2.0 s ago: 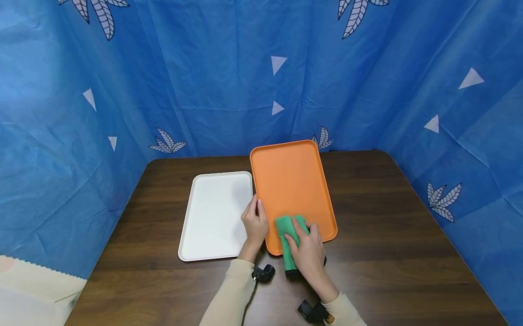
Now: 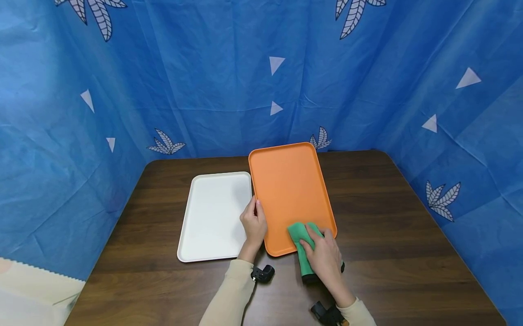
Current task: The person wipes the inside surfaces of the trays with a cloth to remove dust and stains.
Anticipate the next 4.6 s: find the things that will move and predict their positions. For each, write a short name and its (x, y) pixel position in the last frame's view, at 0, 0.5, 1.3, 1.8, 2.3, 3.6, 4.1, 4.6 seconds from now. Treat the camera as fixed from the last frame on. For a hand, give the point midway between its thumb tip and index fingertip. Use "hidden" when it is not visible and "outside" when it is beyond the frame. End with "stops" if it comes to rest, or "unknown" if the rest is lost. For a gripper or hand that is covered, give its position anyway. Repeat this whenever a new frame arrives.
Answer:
orange tray: (292, 197) (291, 196) (290, 197) (294, 201) (299, 204) stops
green cloth: (309, 248) (323, 242) (344, 212) (343, 212) (346, 213) (341, 217) (336, 216) (332, 216)
left hand: (257, 200) (258, 200) (259, 202) (262, 203) (266, 198) (268, 204) (244, 200) (184, 206)
right hand: (303, 235) (319, 228) (343, 201) (343, 198) (344, 199) (339, 204) (334, 203) (330, 202)

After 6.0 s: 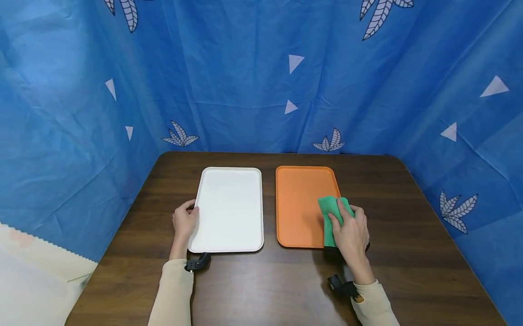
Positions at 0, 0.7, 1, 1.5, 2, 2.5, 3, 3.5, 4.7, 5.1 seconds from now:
white tray: (229, 207) (234, 203) (235, 201) (242, 197) (260, 188) (276, 188) (277, 190) stops
green cloth: (337, 221) (338, 220) (336, 219) (337, 218) (338, 214) (334, 210) (324, 196) (311, 176) (281, 166) (265, 168)
left hand: (193, 204) (197, 200) (198, 198) (204, 193) (222, 185) (239, 184) (241, 187) stops
right hand: (337, 208) (336, 207) (336, 206) (336, 205) (337, 200) (331, 195) (321, 181) (308, 159) (276, 150) (257, 152)

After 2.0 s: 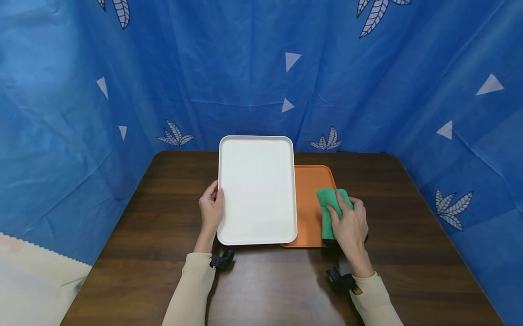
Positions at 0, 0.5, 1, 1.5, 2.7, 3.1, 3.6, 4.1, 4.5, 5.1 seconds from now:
white tray: (257, 188) (273, 188) stops
green cloth: (336, 214) (331, 209) (321, 196) (308, 175) (279, 165) (262, 167) (265, 169) (280, 170) (293, 171) (297, 172)
left hand: (218, 185) (236, 184) (238, 187) stops
right hand: (334, 200) (329, 194) (318, 180) (306, 159) (273, 150) (254, 152) (257, 154) (272, 154) (288, 155) (295, 157)

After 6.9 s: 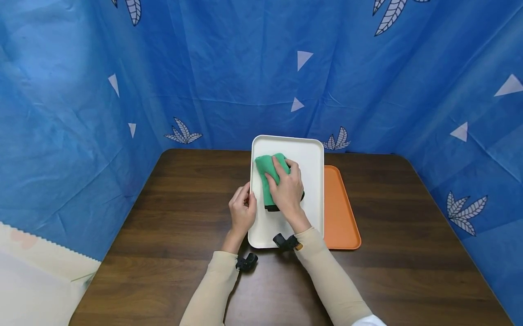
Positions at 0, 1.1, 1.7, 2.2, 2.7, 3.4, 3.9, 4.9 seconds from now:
green cloth: (275, 180) (305, 182) (291, 183) (273, 186) (269, 188) (282, 188) (299, 188) (303, 188)
right hand: (269, 164) (306, 166) (289, 167) (267, 169) (262, 172) (276, 173) (295, 172) (303, 173)

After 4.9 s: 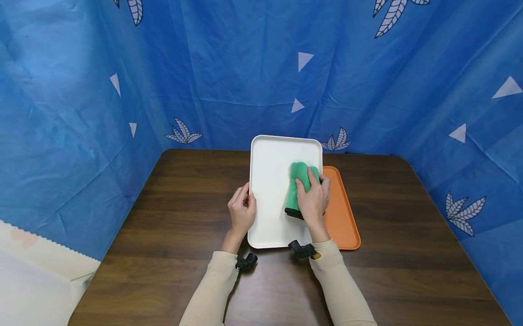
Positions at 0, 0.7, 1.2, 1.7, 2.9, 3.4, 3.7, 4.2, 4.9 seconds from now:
green cloth: (303, 188) (280, 190) (269, 194) (276, 196) (304, 196) (300, 197) (291, 198) (274, 200) (271, 202)
right hand: (303, 173) (276, 175) (262, 179) (268, 181) (303, 181) (299, 181) (289, 182) (269, 184) (263, 187)

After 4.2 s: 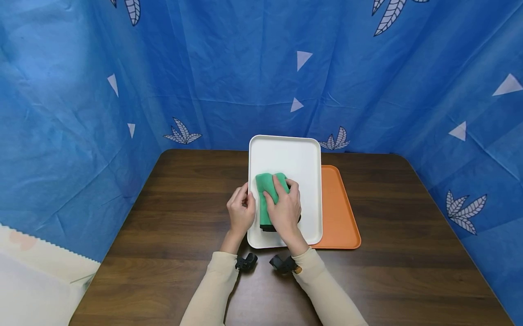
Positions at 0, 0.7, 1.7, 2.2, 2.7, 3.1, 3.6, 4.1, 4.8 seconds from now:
green cloth: (274, 200) (270, 202) (302, 202) (304, 202) (291, 205) (276, 205) (268, 207) (272, 208) (293, 211)
right hand: (269, 184) (263, 187) (300, 187) (303, 187) (289, 190) (272, 190) (261, 191) (266, 193) (289, 196)

